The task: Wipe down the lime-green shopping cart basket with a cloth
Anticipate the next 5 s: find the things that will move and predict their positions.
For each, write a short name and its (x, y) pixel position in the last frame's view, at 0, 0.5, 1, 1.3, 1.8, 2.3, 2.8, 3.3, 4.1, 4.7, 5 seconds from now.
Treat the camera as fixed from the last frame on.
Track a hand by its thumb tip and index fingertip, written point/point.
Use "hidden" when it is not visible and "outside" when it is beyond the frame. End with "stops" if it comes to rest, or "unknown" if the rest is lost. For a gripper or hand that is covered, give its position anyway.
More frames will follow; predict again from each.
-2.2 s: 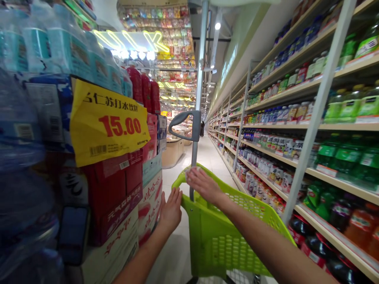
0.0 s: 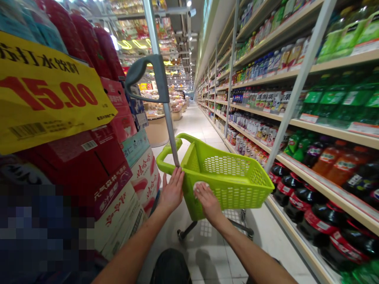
small white cloth: (199, 188) (222, 180) (240, 187) (250, 187) (267, 189) (254, 194) (242, 196) (224, 181) (195, 175) (180, 181) (195, 171)
left hand: (179, 188)/(184, 172) (202, 192)/(207, 178) (219, 197)/(225, 185) (225, 196)/(231, 184) (235, 199)/(240, 187) (230, 198)/(236, 187) (220, 198)/(225, 185) (200, 190)/(205, 177) (178, 187)/(181, 172) (162, 177)/(166, 162) (171, 177)/(171, 164)
right hand: (201, 196)/(194, 190) (226, 195)/(218, 186) (245, 201)/(235, 190) (256, 204)/(246, 192) (270, 204)/(263, 191) (259, 205)/(249, 191) (246, 205)/(236, 193) (230, 198)/(221, 188) (201, 189)/(192, 182) (181, 185)/(172, 180) (202, 178)/(192, 170)

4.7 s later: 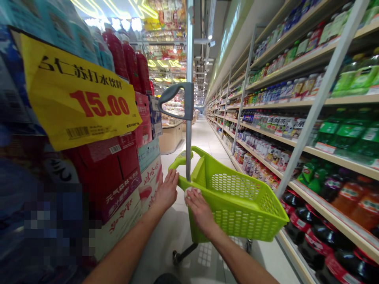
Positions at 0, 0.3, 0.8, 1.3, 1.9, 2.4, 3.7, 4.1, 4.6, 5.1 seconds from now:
lime-green shopping cart: (228, 199) (228, 199) (234, 196) (237, 193) (238, 189) (237, 186) (236, 187) (227, 187) (226, 186) (224, 187)
small white cloth: (190, 193) (206, 185) (219, 187) (215, 195) (225, 193) (236, 172) (240, 193) (256, 191) (255, 187) (260, 185)
left hand: (172, 186)/(178, 172) (182, 188)/(183, 175) (198, 190)/(199, 180) (199, 192)/(204, 179) (209, 192)/(211, 181) (219, 193)/(220, 183) (229, 196)/(229, 185) (243, 201)/(242, 187) (229, 197)/(234, 180) (216, 194)/(220, 177)
right hand: (191, 198)/(182, 191) (212, 194)/(203, 183) (223, 197)/(214, 185) (214, 209)/(206, 200) (231, 203)/(222, 190) (239, 179)/(228, 174) (247, 207)/(241, 192) (264, 205)/(254, 191) (262, 201)/(252, 186) (257, 194)/(249, 181)

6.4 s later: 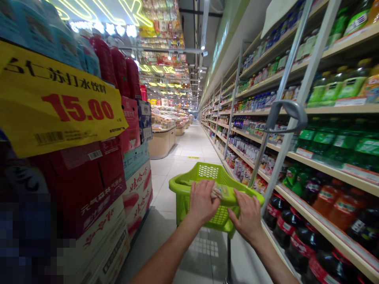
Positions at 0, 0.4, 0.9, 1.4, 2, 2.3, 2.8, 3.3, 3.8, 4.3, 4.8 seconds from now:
small white cloth: (215, 190) (183, 181) (186, 183) (220, 189) (240, 198) (222, 191) (220, 190) (219, 189) (209, 188) (211, 188) (228, 190)
left hand: (215, 197)/(215, 184) (189, 187)/(191, 178) (186, 188)/(189, 179) (216, 192)/(219, 183) (237, 202)/(241, 192) (221, 197)/(226, 187) (215, 196)/(221, 187) (210, 196)/(217, 187) (201, 196)/(208, 186) (201, 192)/(208, 183) (222, 199)/(228, 189)
right hand: (229, 207)/(233, 190) (240, 202)/(238, 194) (240, 204)/(238, 195) (240, 205)/(236, 194) (249, 207)/(256, 190) (250, 206)/(256, 189) (240, 203)/(244, 187) (232, 200)/(229, 192) (234, 203)/(232, 194) (235, 203)/(232, 194) (240, 205)/(236, 193)

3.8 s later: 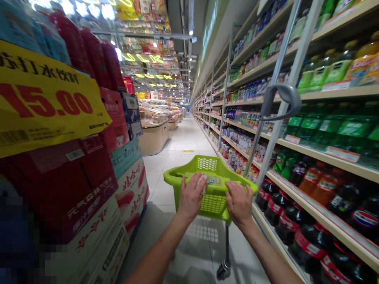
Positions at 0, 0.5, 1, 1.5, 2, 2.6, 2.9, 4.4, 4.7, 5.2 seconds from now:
small white cloth: (203, 180) (205, 179) (221, 180) (222, 177) (221, 182) (195, 175) (220, 179) (196, 175) (217, 179) (221, 180)
left hand: (195, 188)/(202, 178) (195, 185)/(202, 174) (216, 190)/(221, 179) (220, 184)/(223, 175) (219, 186)/(222, 177) (199, 182)/(203, 172) (212, 187)/(218, 178) (191, 183)/(196, 172) (208, 185)/(214, 175) (214, 187)/(220, 178)
right hand: (228, 192)/(225, 183) (228, 192)/(225, 183) (234, 193)/(230, 182) (244, 193)/(247, 179) (243, 194)/(245, 180) (240, 192)/(242, 178) (231, 190)/(229, 178) stops

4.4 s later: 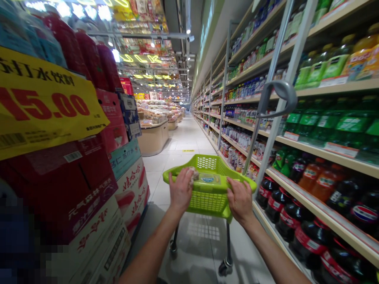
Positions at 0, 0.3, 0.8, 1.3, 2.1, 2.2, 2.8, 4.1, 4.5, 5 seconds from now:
small white cloth: (194, 174) (214, 177) (219, 178) (223, 179) (207, 178) (207, 181) (223, 181) (222, 180) (222, 180) (215, 178)
left hand: (189, 182)/(193, 171) (206, 184)/(211, 174) (212, 185)/(217, 176) (215, 184)/(220, 175) (210, 188)/(207, 170) (206, 190)/(202, 172) (203, 188)/(198, 174) stops
right hand: (229, 188)/(226, 179) (228, 189)/(225, 179) (229, 189)/(227, 178) (230, 189)/(228, 178) (211, 183)/(208, 171) (207, 185)/(205, 173) (233, 193)/(223, 183) (231, 189)/(224, 181) (231, 190)/(223, 180) (222, 190)/(214, 179)

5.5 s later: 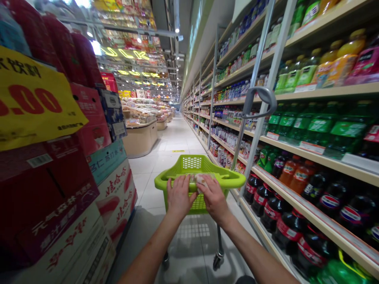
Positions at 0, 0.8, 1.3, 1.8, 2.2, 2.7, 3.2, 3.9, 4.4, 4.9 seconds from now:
lime-green shopping cart: (195, 184) (196, 184) (199, 184) (198, 185) (193, 190) (192, 193) (191, 195) (193, 197) stops
small white cloth: (200, 181) (200, 181) (196, 179) (229, 171) (223, 182) (238, 180) (233, 181) (222, 220) (232, 186) (218, 188)
left hand: (194, 190)/(190, 176) (185, 189)/(182, 180) (188, 190)/(184, 183) (204, 203)/(199, 192) (208, 208)/(200, 185) (212, 206)/(210, 184) (200, 208)/(201, 187) (198, 210)/(200, 188) (192, 209)/(194, 189) (193, 213)/(194, 191)
right hand: (211, 190)/(201, 183) (211, 191)/(200, 183) (207, 189)/(197, 181) (232, 182)/(225, 173) (229, 194)/(219, 184) (239, 194)/(230, 183) (236, 198)/(226, 190) (228, 226)/(219, 223) (238, 204)/(228, 196) (227, 195)/(217, 190)

